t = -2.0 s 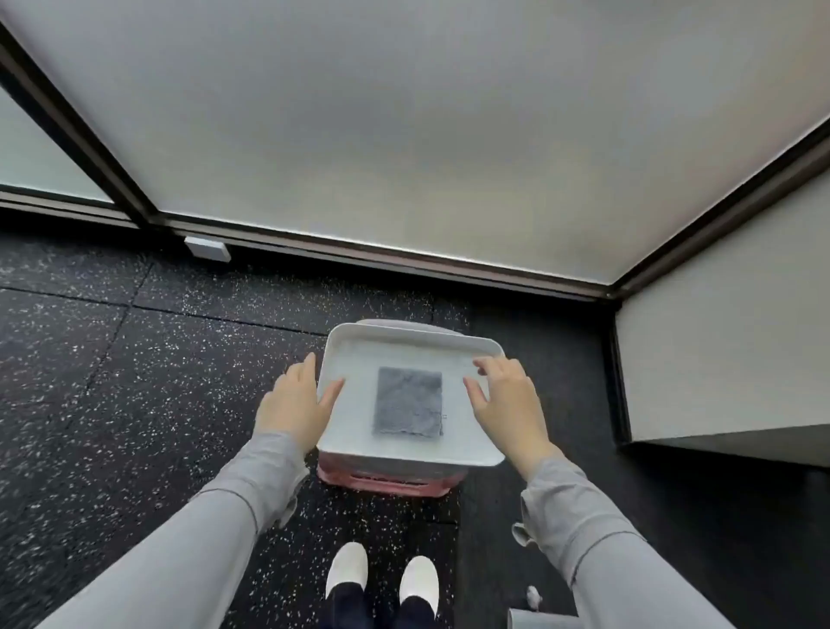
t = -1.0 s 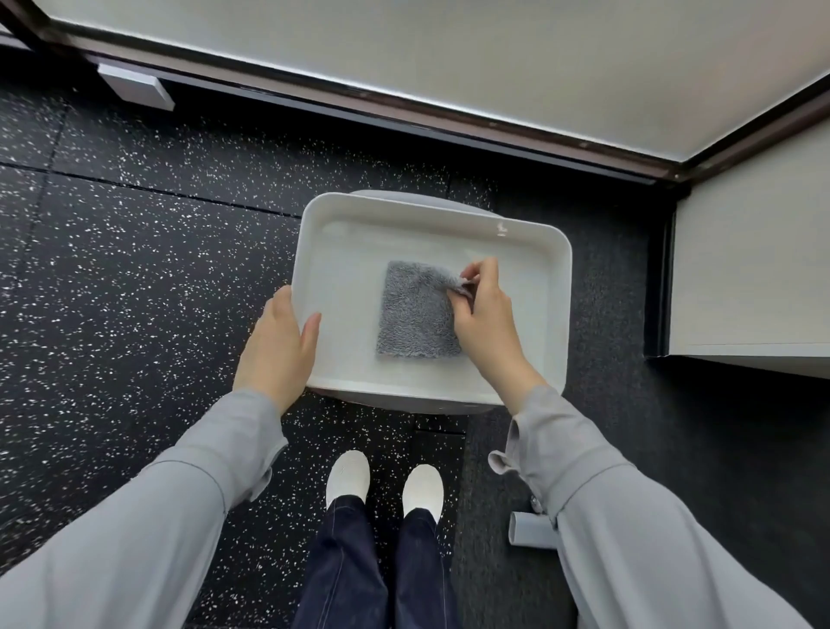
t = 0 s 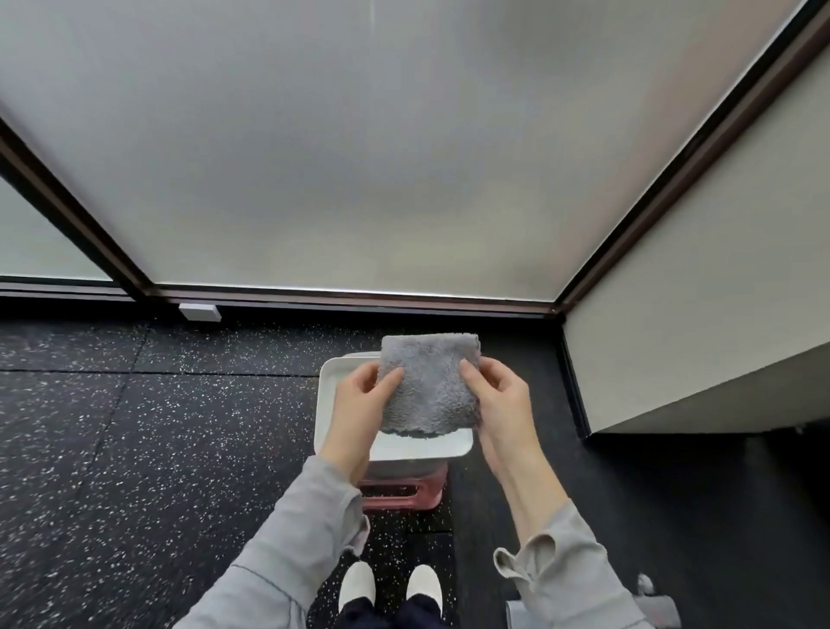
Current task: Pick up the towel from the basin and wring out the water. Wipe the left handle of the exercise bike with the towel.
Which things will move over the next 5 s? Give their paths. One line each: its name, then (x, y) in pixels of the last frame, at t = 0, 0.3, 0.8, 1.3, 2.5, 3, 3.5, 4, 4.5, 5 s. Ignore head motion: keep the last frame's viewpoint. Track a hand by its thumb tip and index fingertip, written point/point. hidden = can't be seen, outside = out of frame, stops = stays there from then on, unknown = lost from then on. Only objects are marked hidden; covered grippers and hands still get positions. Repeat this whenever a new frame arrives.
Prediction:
small gray towel: (429, 384) (438, 400) (511, 431) (765, 605) hidden hidden hidden hidden hidden hidden
left hand: (400, 369)/(409, 368) (423, 398)/(421, 378) (475, 461)/(505, 407) (778, 507)/(741, 488) outside outside outside outside outside outside
right hand: (460, 362)/(454, 360) (453, 386)/(451, 378) (505, 409)/(515, 386) (754, 563)/(737, 514) unknown

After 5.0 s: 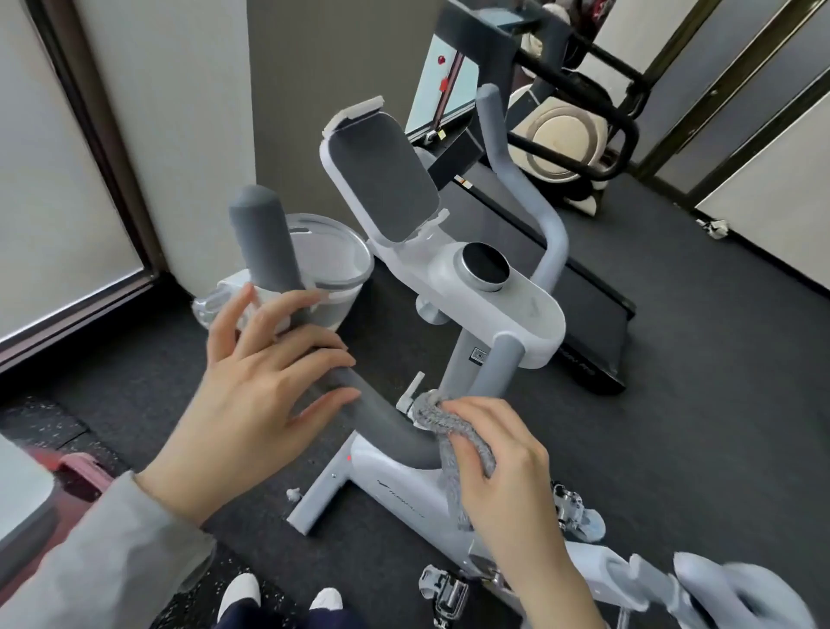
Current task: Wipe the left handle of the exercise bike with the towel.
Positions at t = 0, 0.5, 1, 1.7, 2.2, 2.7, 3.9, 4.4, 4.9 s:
small gray towel: (454, 444) (516, 357) (525, 392) hidden hidden (298, 409) (456, 431) (505, 344) (485, 371)
left hand: (354, 386)/(346, 373) (360, 381)/(350, 365) (363, 378)/(343, 363) (347, 399)/(350, 362) (290, 373)/(311, 347) (252, 326)/(279, 303) (397, 434)/(376, 395) (425, 420)/(387, 389) (423, 419)/(384, 390)
right hand: (457, 433)/(440, 403) (522, 342)/(509, 322) (521, 398)/(548, 374) unknown

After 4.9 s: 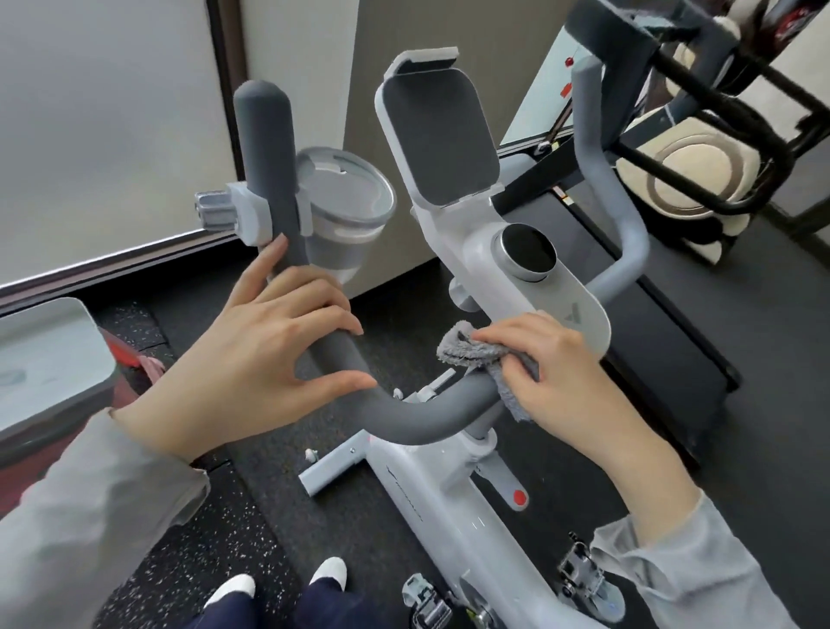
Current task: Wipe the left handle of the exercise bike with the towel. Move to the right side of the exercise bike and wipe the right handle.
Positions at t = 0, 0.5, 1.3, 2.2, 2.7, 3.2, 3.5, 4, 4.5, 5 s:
small gray towel: (488, 362) (485, 578) outside hidden hidden hidden outside outside outside outside
left hand: (381, 378)/(361, 342) (342, 580)/(370, 516) outside outside outside outside outside outside outside (814, 563)/(766, 550)
right hand: (509, 354)/(469, 332) (511, 597)/(511, 534) outside unknown

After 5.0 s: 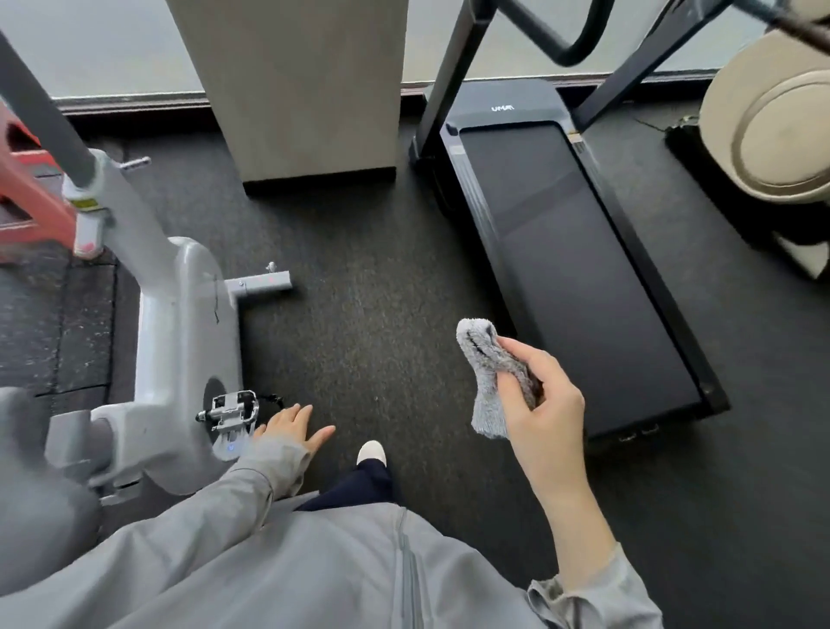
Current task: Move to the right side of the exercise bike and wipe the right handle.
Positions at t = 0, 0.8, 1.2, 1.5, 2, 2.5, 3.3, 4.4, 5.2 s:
small gray towel: (490, 375) (352, 99) (268, 44) (163, 1) outside outside outside outside outside
left hand: (330, 427)/(308, 404) (279, 263)/(247, 267) (236, 227)/(203, 236) (143, 113)/(127, 151) outside outside outside outside unknown
right hand: (501, 373)/(493, 339) (357, 105)/(338, 67) (277, 56)/(245, 9) (177, 11)/outside outside outside outside outside outside

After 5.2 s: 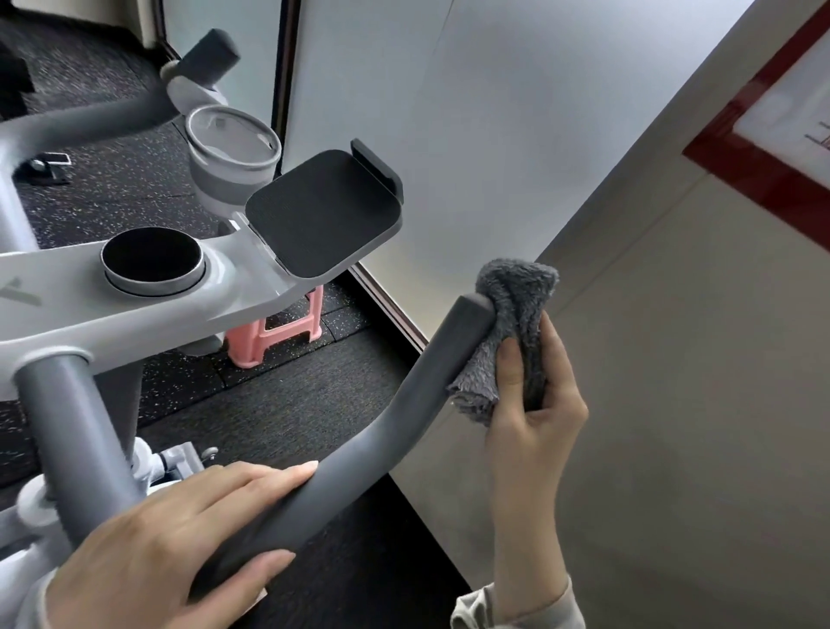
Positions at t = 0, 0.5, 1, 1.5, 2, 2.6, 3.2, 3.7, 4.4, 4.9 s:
small gray towel: (503, 337) (483, 357) (416, 458) (283, 571) (76, 609) (27, 438) outside (100, 402) (190, 527) (366, 409)
right hand: (508, 339)/(538, 299) (484, 354)/(481, 320) (417, 452)/(439, 413) (271, 559)/(327, 508) (61, 600)/(192, 567) (20, 412)/(123, 432) outside (67, 361)/(123, 349) (168, 518)/(196, 483) (358, 419)/(355, 392)

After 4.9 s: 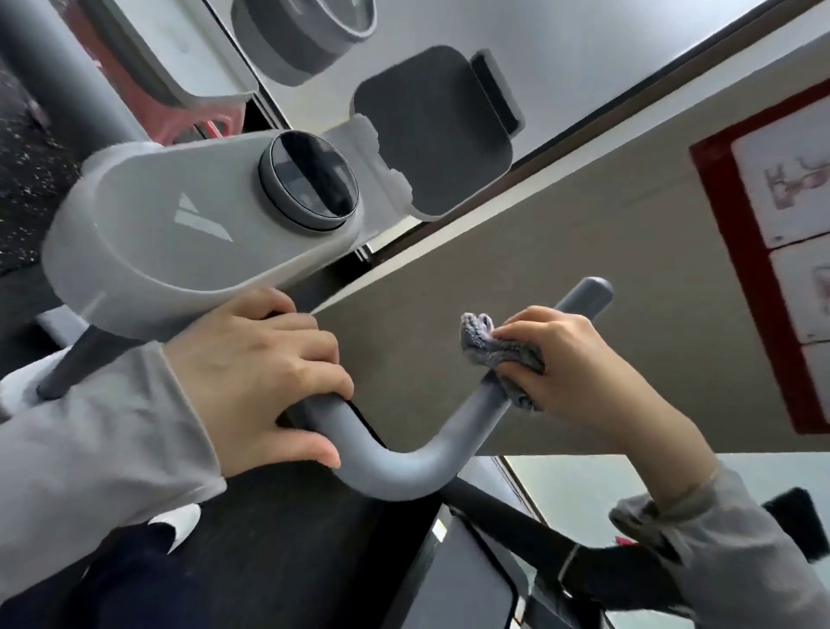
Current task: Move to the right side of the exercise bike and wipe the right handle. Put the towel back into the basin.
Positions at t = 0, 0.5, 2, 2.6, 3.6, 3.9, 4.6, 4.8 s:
small gray towel: (502, 355) (576, 285) (451, 440) (376, 612) hidden hidden hidden hidden
left hand: (350, 464)/(337, 421) (348, 462)/(335, 422) (288, 474)/(328, 394) (109, 592)/(133, 507) unknown
right hand: (498, 363)/(485, 338) (571, 301)/(565, 268) (422, 436)/(477, 392) (353, 626)/(392, 544) unknown

